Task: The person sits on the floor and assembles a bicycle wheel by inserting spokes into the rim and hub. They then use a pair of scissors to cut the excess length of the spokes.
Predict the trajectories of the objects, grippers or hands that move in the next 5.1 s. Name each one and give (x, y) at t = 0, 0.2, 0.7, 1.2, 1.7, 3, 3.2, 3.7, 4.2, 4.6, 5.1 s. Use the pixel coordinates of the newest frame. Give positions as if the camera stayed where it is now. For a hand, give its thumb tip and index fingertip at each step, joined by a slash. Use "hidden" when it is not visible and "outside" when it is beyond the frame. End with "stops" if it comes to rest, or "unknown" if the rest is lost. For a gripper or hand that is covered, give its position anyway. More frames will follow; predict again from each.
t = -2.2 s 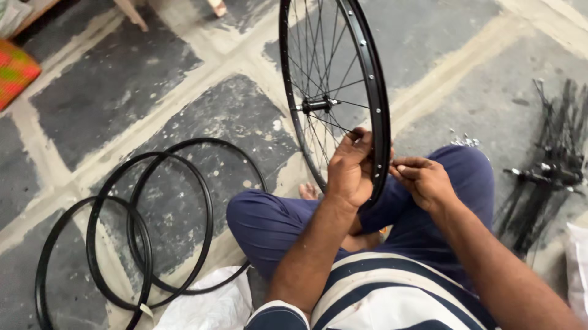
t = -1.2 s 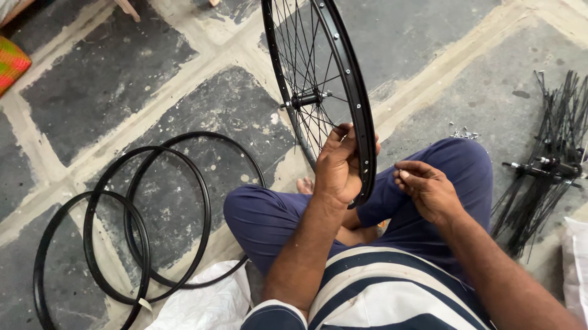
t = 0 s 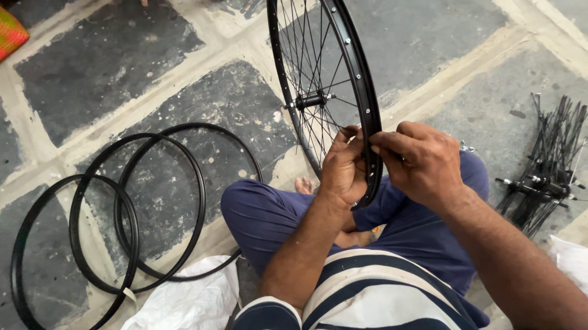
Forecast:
black spoked bicycle wheel: (314, 100) (315, 100) (327, 112) (324, 114) (324, 114) (299, 115) (297, 116) (298, 116) (293, 118) (301, 131) (306, 130)
left hand: (359, 135)/(356, 129) (359, 136)/(355, 131) (355, 152)/(348, 146) (369, 147)/(377, 145) (370, 139)/(385, 134) (355, 132)/(358, 135) (357, 132)/(362, 132) (356, 138)/(362, 134) (356, 138)/(359, 129) (223, 71)/(205, 53) (224, 62)/(217, 52)
right hand: (377, 146)/(377, 140) (378, 143)/(375, 139) (378, 145)/(379, 123) (380, 156)/(379, 129) (379, 155)/(378, 127) (336, 85)/(353, 90) (338, 91)/(354, 95) (335, 95)/(350, 94) (335, 108)/(349, 95) (367, 132)/(375, 114) (364, 145)/(368, 114)

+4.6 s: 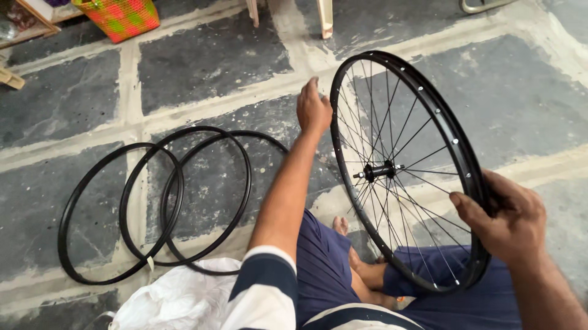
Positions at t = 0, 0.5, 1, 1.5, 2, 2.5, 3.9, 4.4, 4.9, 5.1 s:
black spoked bicycle wheel: (384, 171) (383, 172) (383, 174) (384, 173) (384, 174) (385, 173) (377, 178) (376, 177) (401, 164) (403, 168)
left hand: (324, 96)/(316, 77) (326, 88)/(324, 78) (330, 84)/(326, 66) (333, 72)/(334, 66) (337, 72)/(335, 68) (347, 73)/(351, 59) (317, 116)/(314, 108) (317, 114)/(316, 106) (453, 207)/(453, 190) (463, 210)/(466, 196)
right hand: (454, 196)/(467, 182) (446, 207)/(459, 179) (451, 205)/(459, 181) (449, 206)/(457, 180) (445, 208)/(453, 181) (449, 202)/(458, 176) (450, 217)/(462, 187) (450, 214)/(461, 190) (451, 155)/(459, 153) (451, 155)/(464, 162)

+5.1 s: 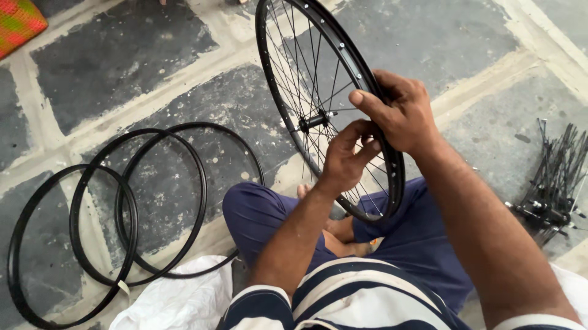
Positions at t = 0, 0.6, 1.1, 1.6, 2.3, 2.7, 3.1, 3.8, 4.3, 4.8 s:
black spoked bicycle wheel: (318, 119) (316, 119) (309, 115) (315, 106) (331, 105) (332, 108) (329, 109) (326, 106) (325, 108) (334, 119)
small silver spoke nipple: hidden hidden hidden hidden (412, 188) (410, 188) (407, 188) (385, 156) (384, 155) hidden
left hand: (381, 145)/(381, 131) (370, 129)/(377, 127) (342, 133)/(332, 132) (376, 152)/(378, 149) (379, 146)/(378, 138) (375, 146)/(375, 140) (372, 146)/(372, 140) (373, 145)/(371, 138) (371, 143)/(370, 137) (377, 151)/(377, 151)
right hand: (354, 94)/(369, 98) (345, 91)/(358, 91) (344, 69)/(355, 77) (379, 40)/(377, 59) (417, 187)/(411, 187) (419, 188)/(414, 186) (412, 190)/(410, 187) (388, 157)/(389, 151) (388, 156)/(389, 151) (393, 159)/(398, 130)

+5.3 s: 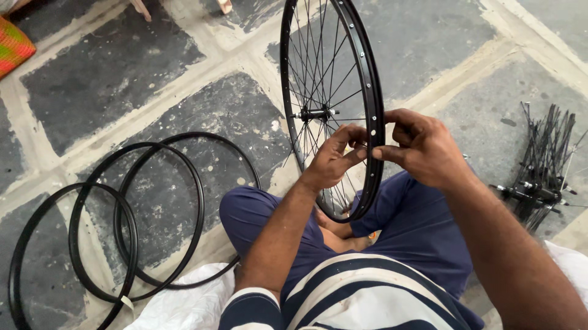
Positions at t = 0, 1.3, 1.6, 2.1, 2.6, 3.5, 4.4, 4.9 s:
black spoked bicycle wheel: (319, 114) (313, 114) (300, 118) (304, 115) (308, 114) (290, 110) hidden hidden
left hand: (365, 153)/(370, 141) (367, 157)/(368, 143) (363, 151)/(367, 146) (368, 149)/(370, 144) (362, 147)/(362, 145) (310, 130)/(290, 125) (296, 136)/(272, 130) (330, 166)/(320, 163)
right hand: (376, 155)/(379, 124) (349, 83)/(372, 87) (342, 89)/(363, 89) (336, 87)/(358, 80) (329, 91)/(352, 79) (320, 70)/(341, 56) unknown

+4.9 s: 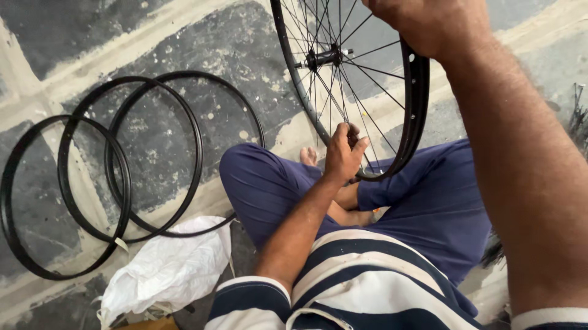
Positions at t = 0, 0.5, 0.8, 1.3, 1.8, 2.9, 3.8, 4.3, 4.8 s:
black spoked bicycle wheel: hidden (332, 55) (331, 56) (327, 57) (324, 54) (325, 58) (320, 64) (334, 60) (350, 69)
left hand: (367, 139)/(355, 133) (332, 140)/(326, 137) (314, 86)/(307, 76) (328, 93)/(324, 93) (326, 89)/(323, 85) (323, 89)/(319, 87) (362, 130)/(345, 144) (390, 126)/(390, 123) (407, 126)/(401, 118)

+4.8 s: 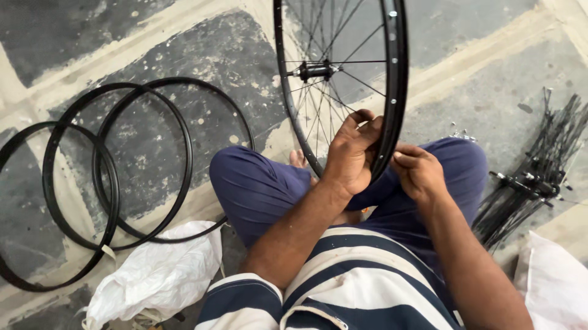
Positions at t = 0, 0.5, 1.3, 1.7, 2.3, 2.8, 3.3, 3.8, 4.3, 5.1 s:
black spoked bicycle wheel: (321, 71) (314, 77) (314, 84) (308, 78) (310, 85) (319, 78) (316, 83) (317, 84) (319, 86) (324, 108)
small silver spoke nipple: hidden (404, 153) (382, 136) hidden hidden hidden hidden hidden hidden hidden
left hand: (376, 123)/(370, 116) (370, 120)/(366, 115) (372, 123)/(368, 117) (365, 119)/(363, 115) (375, 125)/(376, 124) (384, 126)/(389, 117) (378, 127)/(388, 116) (376, 126)/(377, 115) (379, 137)/(383, 130) (380, 144)/(385, 141)
right hand: (398, 153)/(393, 147) (412, 157)/(407, 152) (387, 137)/(389, 127) (379, 131)/(385, 105) (387, 132)/(395, 104) (392, 130)/(390, 96) (386, 133)/(387, 96) (376, 123)/(383, 94) (352, 93)/(381, 81) (392, 153)/(391, 139)

